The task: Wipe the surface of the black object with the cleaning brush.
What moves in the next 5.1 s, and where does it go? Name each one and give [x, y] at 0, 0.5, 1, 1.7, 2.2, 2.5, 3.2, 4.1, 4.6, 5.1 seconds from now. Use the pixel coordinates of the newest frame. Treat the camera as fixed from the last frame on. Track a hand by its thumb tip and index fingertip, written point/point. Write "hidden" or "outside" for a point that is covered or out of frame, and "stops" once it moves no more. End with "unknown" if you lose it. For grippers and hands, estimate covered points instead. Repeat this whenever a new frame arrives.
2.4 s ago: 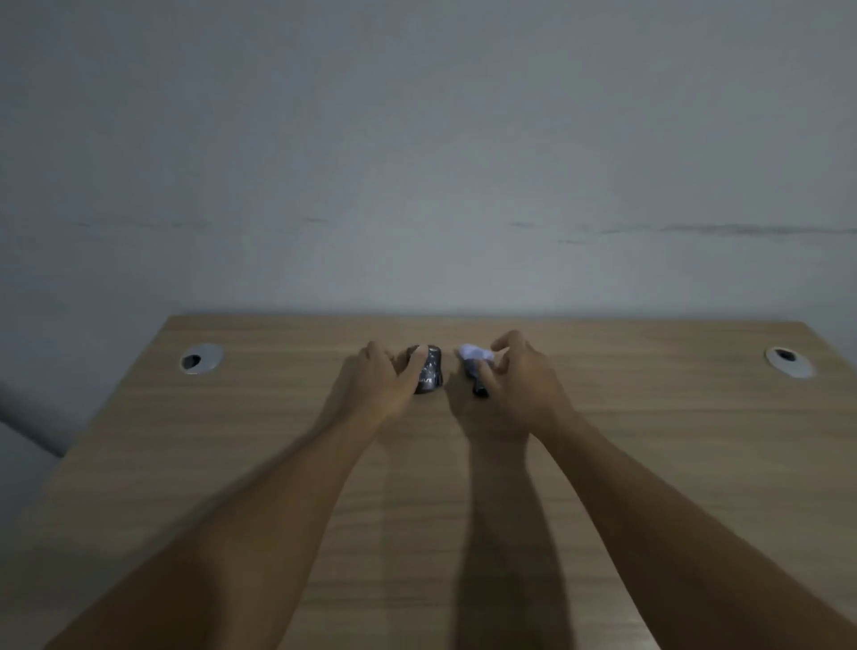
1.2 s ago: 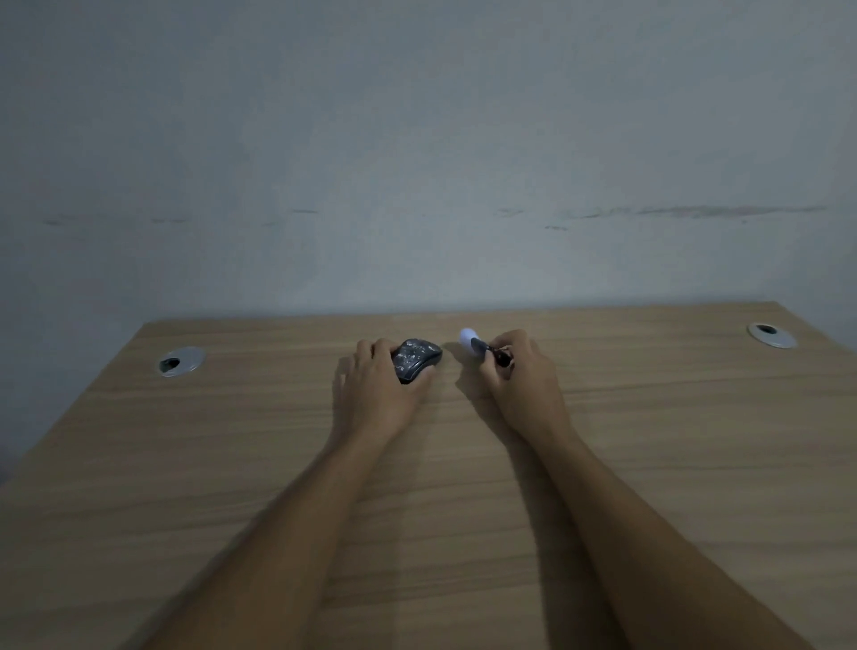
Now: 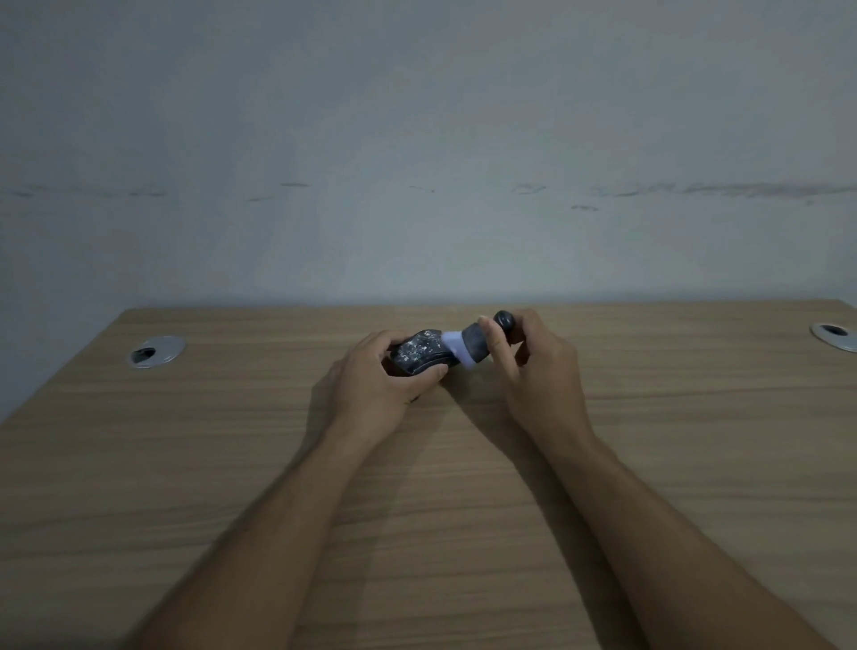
cleaning brush with lavender bristles: [475, 339] [496, 337] [495, 333] [473, 339] [487, 339] [474, 342] [458, 330] [472, 328] [463, 330] [450, 334]
left hand: [444, 369]/[420, 343] [450, 376]/[432, 345] [448, 381]/[427, 345] [447, 380]/[429, 342] [450, 372]/[431, 341] [447, 373]/[429, 342] [445, 373]/[424, 341] [442, 377]/[425, 338] [422, 381]/[425, 340] [436, 381]/[437, 347]
right hand: [488, 326]/[500, 341] [506, 319]/[511, 332] [509, 314]/[514, 326] [483, 322]/[490, 328] [497, 322]/[508, 335] [485, 326]/[498, 338] [477, 315]/[483, 325] [492, 319]/[498, 326] [486, 316]/[490, 328] [473, 322]/[479, 330]

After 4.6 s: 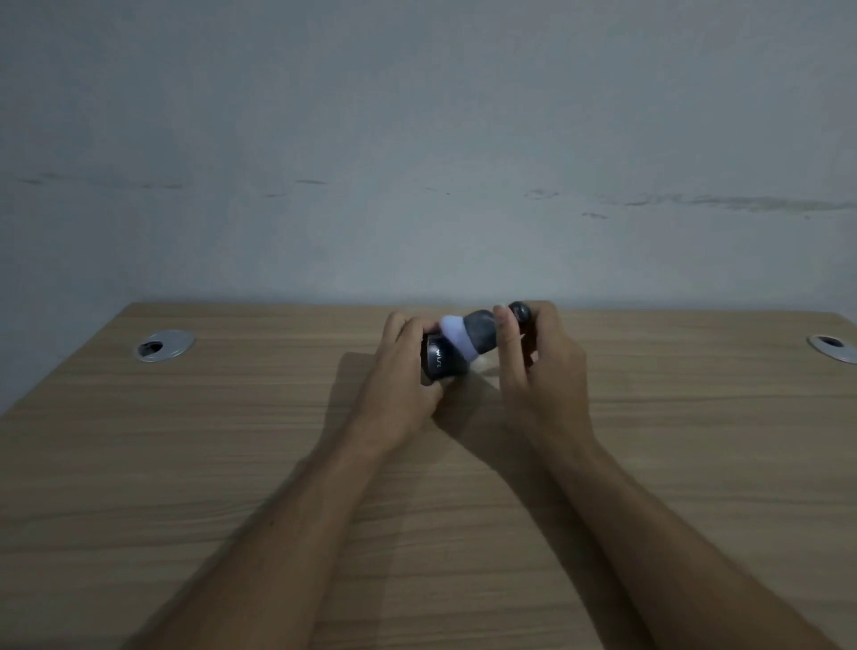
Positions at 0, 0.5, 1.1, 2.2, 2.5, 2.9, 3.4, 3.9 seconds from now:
black computer mouse: [443, 357] [445, 363] [439, 356] [419, 333] [425, 331] [439, 356] [445, 349] [442, 344]
cleaning brush with lavender bristles: [482, 330] [470, 333] [476, 345] [477, 329] [476, 335] [467, 338] [483, 326] [485, 332]
left hand: [435, 381]/[440, 339] [450, 381]/[452, 347] [460, 378]/[441, 344] [441, 356]/[415, 328] [444, 358]/[427, 322] [422, 380]/[449, 318] [434, 374]/[447, 318] [445, 374]/[443, 321]
right hand: [505, 317]/[507, 329] [492, 322]/[498, 330] [495, 335]/[503, 340] [500, 329]/[499, 323] [491, 332]/[492, 331] [489, 331]/[496, 334] [504, 318]/[508, 327] [503, 327]/[514, 336]

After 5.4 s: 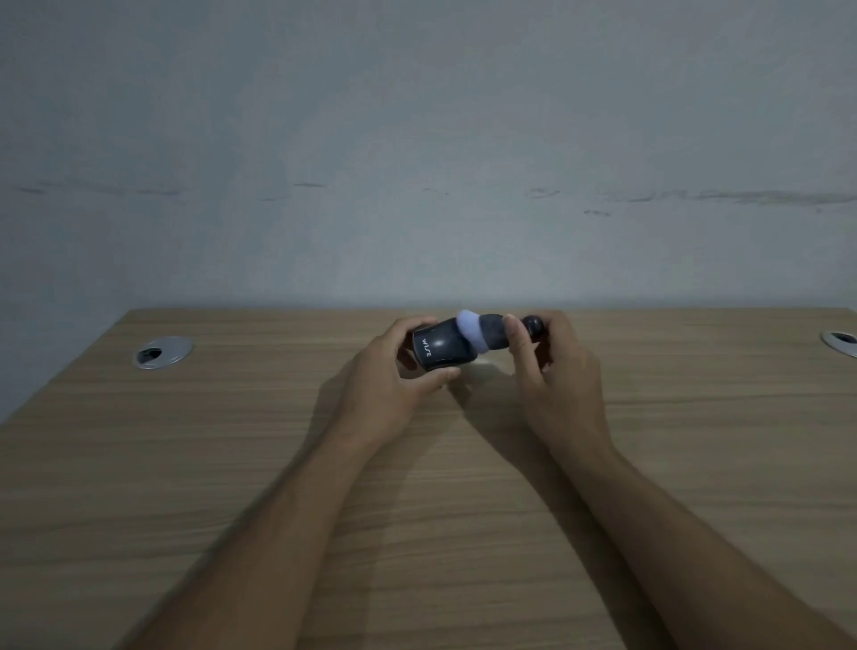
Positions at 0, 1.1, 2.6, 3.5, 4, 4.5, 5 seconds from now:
black computer mouse: [443, 343] [436, 345] [431, 324] [440, 341] [440, 343] [437, 341] [444, 339]
cleaning brush with lavender bristles: [494, 331] [479, 333] [455, 346] [501, 317] [493, 329] [490, 339] [507, 328]
left hand: [451, 373]/[435, 324] [428, 372]/[440, 314] [446, 364]/[429, 311] [429, 365]/[448, 315] [416, 367]/[448, 313] [453, 372]/[434, 323] [454, 365]/[436, 325]
right hand: [516, 325]/[519, 335] [499, 332]/[502, 329] [473, 342]/[478, 334] [527, 312]/[526, 316] [521, 321]/[519, 324] [507, 333]/[506, 338] [529, 322]/[526, 327]

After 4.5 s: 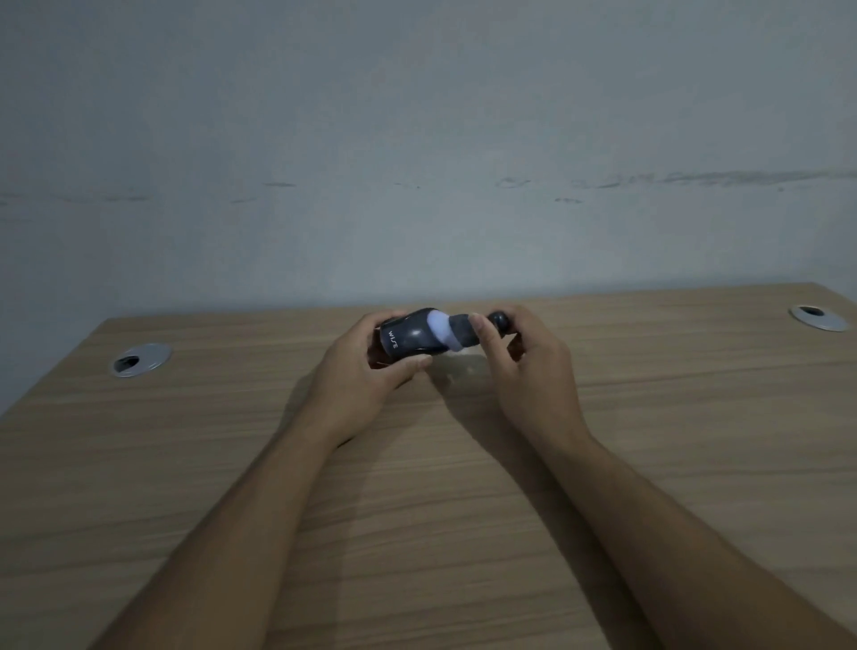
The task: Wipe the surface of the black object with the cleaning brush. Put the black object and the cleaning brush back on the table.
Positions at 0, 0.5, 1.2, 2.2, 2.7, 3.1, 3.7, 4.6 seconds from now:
black computer mouse: [412, 334] [420, 331] [431, 343] [394, 325] [392, 318] [396, 323] [411, 320] [406, 332]
cleaning brush with lavender bristles: [465, 328] [481, 317] [473, 312] [429, 351] [411, 342] [409, 357] [469, 327] [440, 334]
left hand: [429, 363]/[409, 316] [430, 357]/[411, 317] [436, 370]/[425, 325] [410, 364]/[390, 308] [395, 360]/[387, 304] [397, 357]/[389, 301] [430, 346]/[405, 300] [413, 364]/[401, 315]
right hand: [481, 321]/[481, 327] [502, 310]/[500, 315] [491, 313]/[490, 310] [440, 340]/[448, 337] [428, 348]/[433, 328] [426, 359]/[426, 340] [485, 324]/[482, 324] [458, 330]/[457, 325]

